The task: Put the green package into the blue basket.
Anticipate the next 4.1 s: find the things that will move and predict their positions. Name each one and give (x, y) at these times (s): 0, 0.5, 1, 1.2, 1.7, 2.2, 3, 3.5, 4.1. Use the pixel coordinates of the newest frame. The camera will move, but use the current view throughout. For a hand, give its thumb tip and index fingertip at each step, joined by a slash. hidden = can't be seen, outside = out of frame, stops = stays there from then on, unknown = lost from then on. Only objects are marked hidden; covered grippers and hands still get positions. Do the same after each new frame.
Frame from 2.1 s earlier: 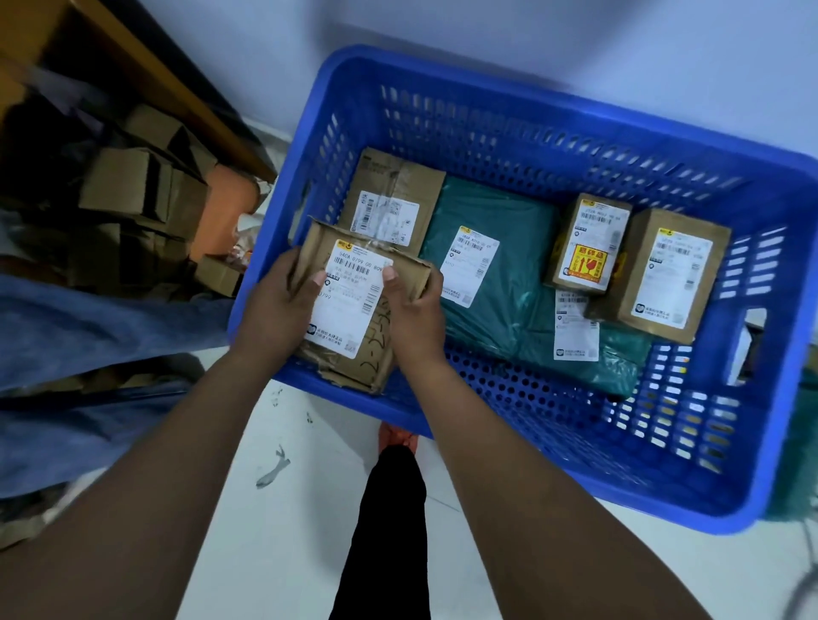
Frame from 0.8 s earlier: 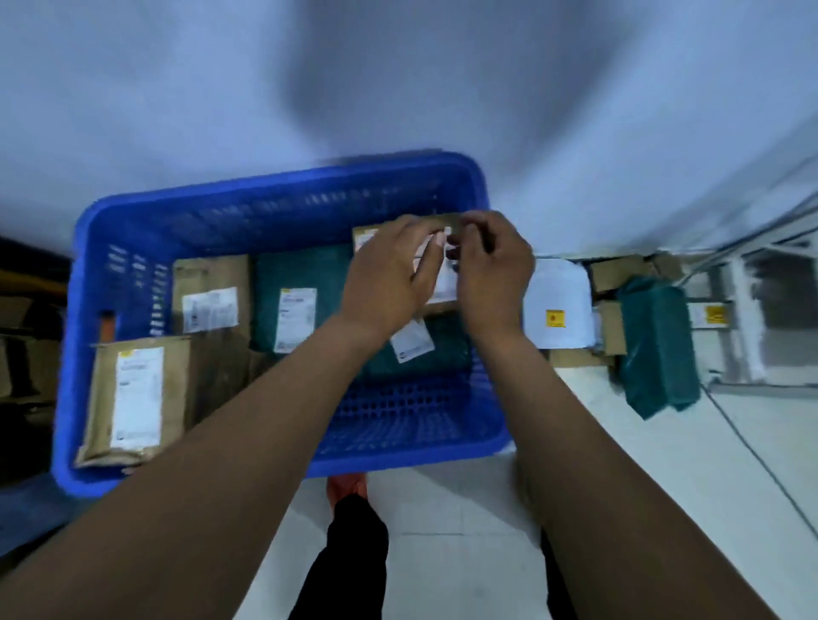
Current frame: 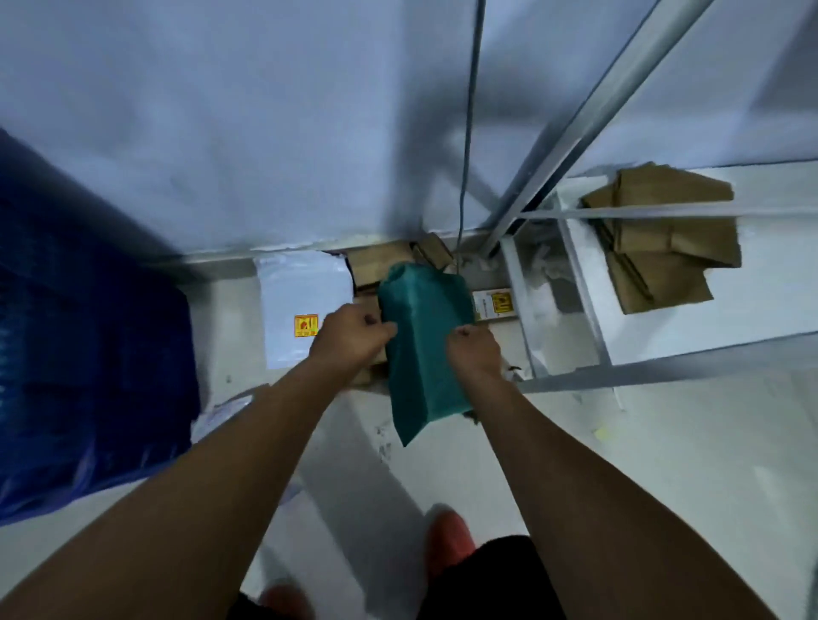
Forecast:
green plastic package: (426, 343) (444, 346) (430, 325) (402, 322) outside hidden outside outside outside
left hand: (392, 326)/(381, 340) (451, 369)/(409, 358) (423, 347)/(384, 337) (375, 354)/(342, 341) unknown
right hand: (457, 335)/(447, 336) (446, 347)/(466, 346) (508, 361)/(493, 391) (497, 370)/(481, 385) unknown

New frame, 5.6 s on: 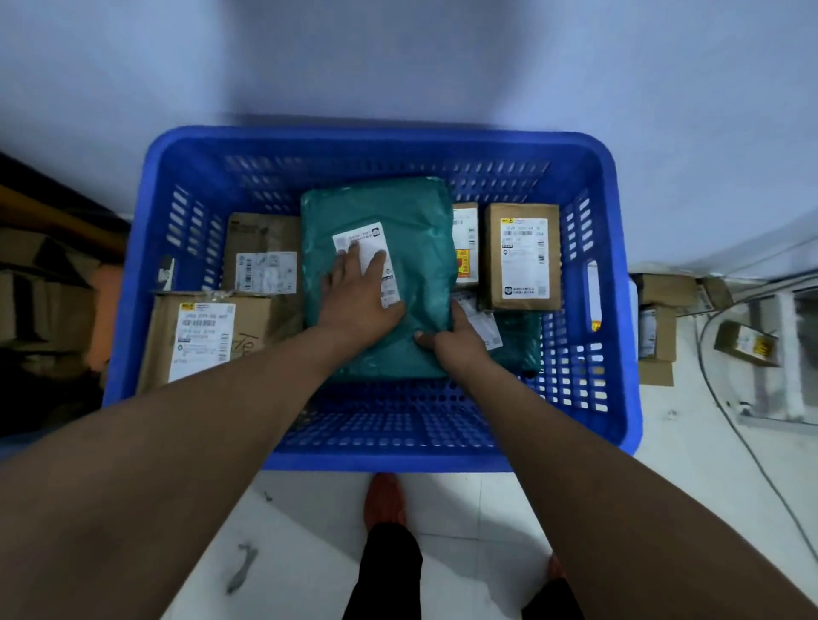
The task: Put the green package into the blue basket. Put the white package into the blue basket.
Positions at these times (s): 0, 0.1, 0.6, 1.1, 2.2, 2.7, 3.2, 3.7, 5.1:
green plastic package: (380, 277) (371, 275) (352, 273) stops
white package with yellow sticker: (633, 320) (633, 320) (633, 320) (633, 320) (690, 308) outside (522, 280) (502, 285) (523, 281)
left hand: (403, 299)/(378, 249) (423, 286)/(408, 252) (803, 276)/(786, 302) (724, 342)/(711, 346) (710, 331)/(672, 315) outside/(767, 192) (498, 321)/(475, 293) (467, 284)/(458, 295) (463, 283)/(460, 310)
right hand: (412, 334)/(436, 297) (419, 316)/(436, 297) (796, 290)/(774, 293) (784, 369)/(767, 367) (717, 311)/(691, 311) outside (593, 292)/(612, 297) (567, 277)/(572, 276) (496, 327)/(506, 289)

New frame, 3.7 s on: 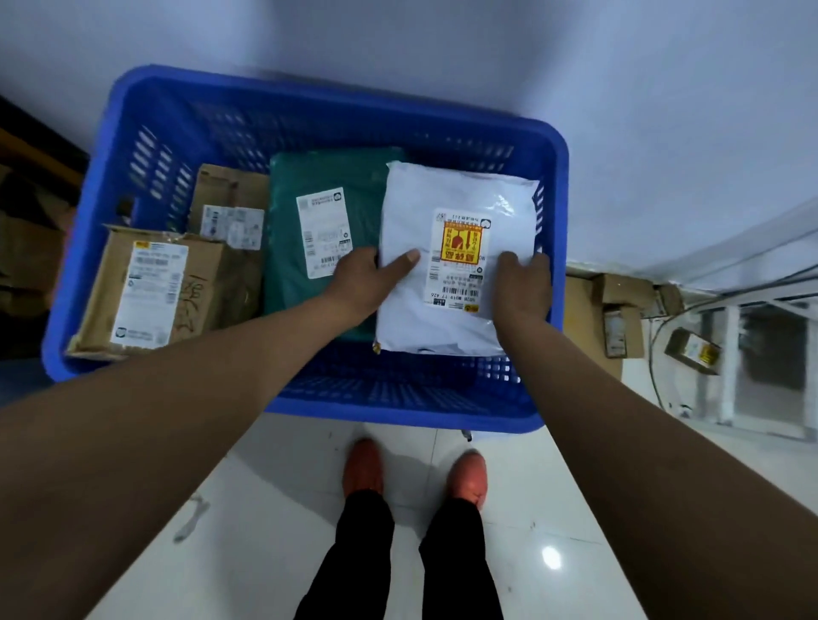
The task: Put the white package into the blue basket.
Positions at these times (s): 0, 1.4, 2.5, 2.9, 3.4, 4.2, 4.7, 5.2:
white package with yellow sticker: (455, 260) (474, 258) (466, 268) (462, 264) (464, 263) (463, 270) stops
left hand: (418, 252)/(411, 264) (418, 253)/(410, 278) (425, 279)/(410, 243) (385, 276)/(397, 234) (409, 282)/(406, 225) (405, 283)/(406, 254) (445, 280)/(434, 227) (480, 293)/(461, 237)
right hand: (513, 257)/(520, 258) (444, 298)/(457, 263) (437, 286)/(458, 249) (439, 290)/(459, 251) (392, 317)/(428, 269) (391, 328)/(406, 273) (458, 287)/(478, 253) (480, 264)/(511, 236)

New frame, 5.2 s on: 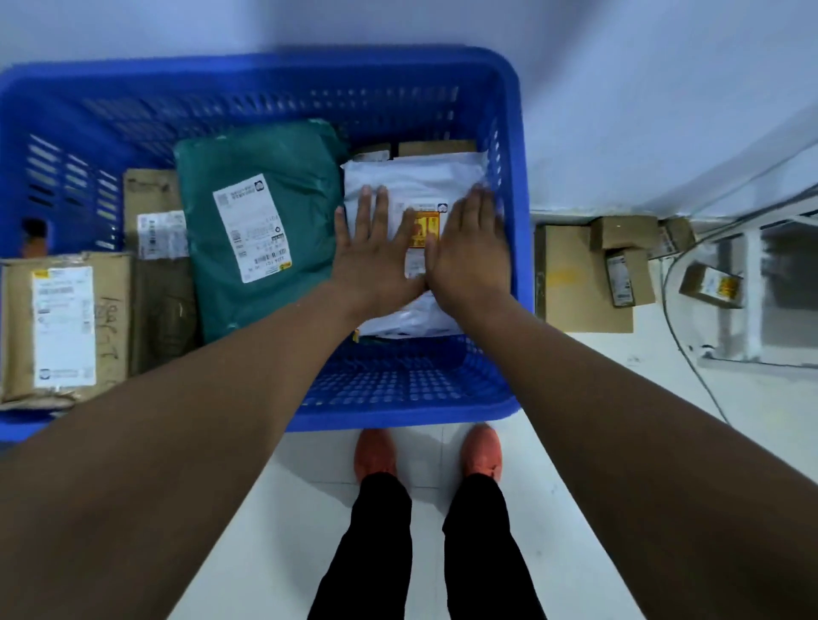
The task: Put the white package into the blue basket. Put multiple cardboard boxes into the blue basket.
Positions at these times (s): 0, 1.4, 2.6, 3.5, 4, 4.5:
small cardboard box with white label: (628, 277) (637, 278) outside (150, 150) (131, 182) (134, 190)
left hand: (437, 267)/(411, 205) (633, 265)/(619, 273) (462, 37)/(451, 51) (123, 167)/(122, 150) (106, 195)/(119, 193) (110, 144)/(124, 164)
right hand: (433, 233)/(466, 194) (633, 295)/(633, 286) outside/(497, 15) (165, 140)/(166, 153) (125, 201)/(136, 198) (146, 159)/(164, 181)

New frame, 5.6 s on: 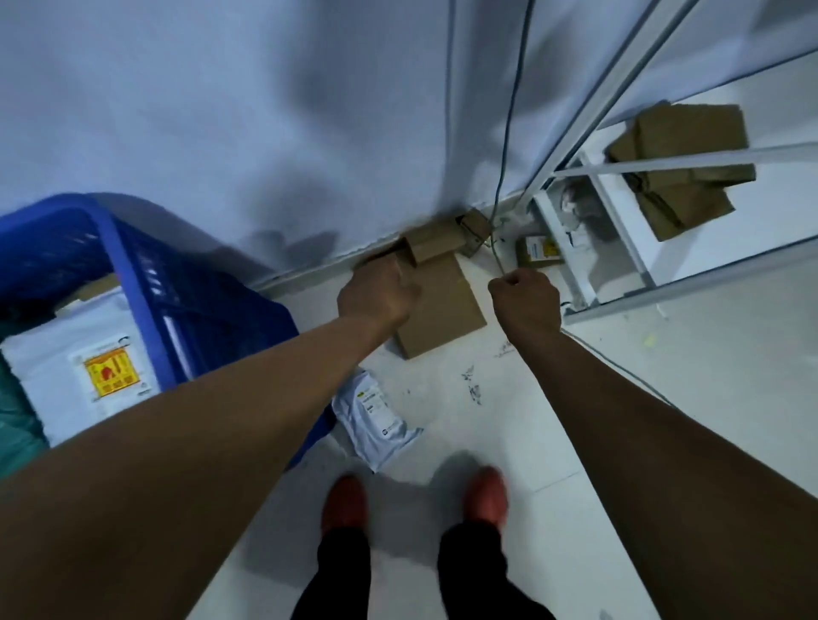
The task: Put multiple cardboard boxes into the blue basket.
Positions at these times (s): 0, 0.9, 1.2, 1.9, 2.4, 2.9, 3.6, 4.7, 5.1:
small cardboard box with white label: (435, 239) (437, 241) (431, 258) (29, 201) outside (115, 395) (47, 286) (37, 270) (41, 295)
left hand: (412, 288)/(397, 301) (439, 242)/(417, 241) (414, 247)/(395, 262) outside/(31, 176) outside (65, 408)/(72, 388) outside outside (285, 229)/(282, 252)
right hand: (496, 281)/(494, 289) (456, 249)/(455, 243) (459, 244)/(458, 249) (44, 249)/(0, 216) outside (63, 411)/(88, 376) (58, 321)/(21, 263) (34, 310)/(37, 299) (394, 238)/(383, 226)

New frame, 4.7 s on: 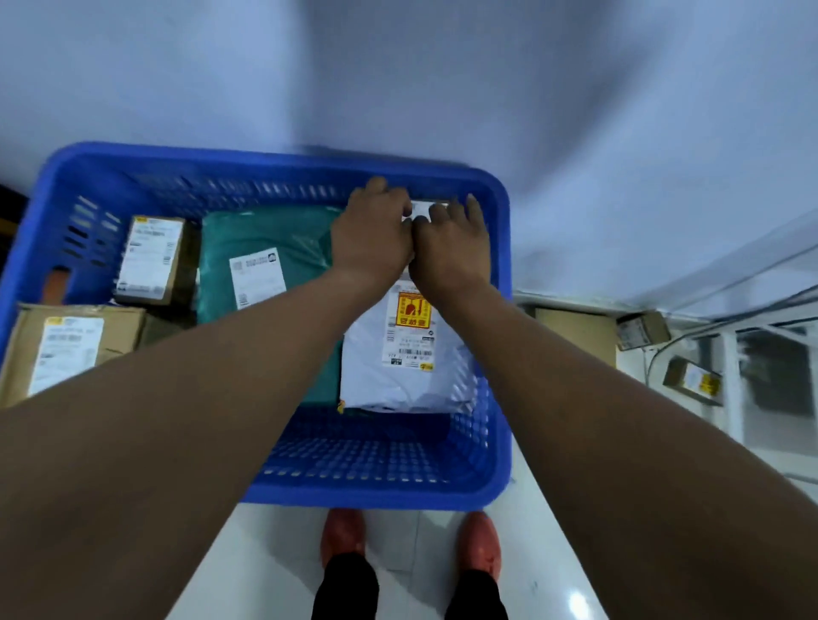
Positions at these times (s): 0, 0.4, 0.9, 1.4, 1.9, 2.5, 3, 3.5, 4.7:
small cardboard box with white label: (422, 213) (407, 225) stops
large flat cardboard box with yellow tape: (578, 334) (578, 334) (578, 334) (579, 366) (642, 362) (743, 229) (478, 247) (362, 336) (384, 335)
left hand: (406, 217)/(403, 212) (649, 287)/(642, 305) (593, 405)/(574, 397) (566, 386)/(542, 387) (626, 378)/(585, 381) (684, 308)/(614, 296) (487, 232)/(415, 251) (276, 334)/(285, 341) (340, 316)/(279, 265)
right hand: (428, 247)/(423, 237) (697, 332)/(683, 315) (656, 413)/(653, 408) (609, 388)/(605, 392) (704, 386)/(690, 386) outside (387, 383)/(435, 279) (436, 368)/(461, 361) (399, 334)/(434, 286)

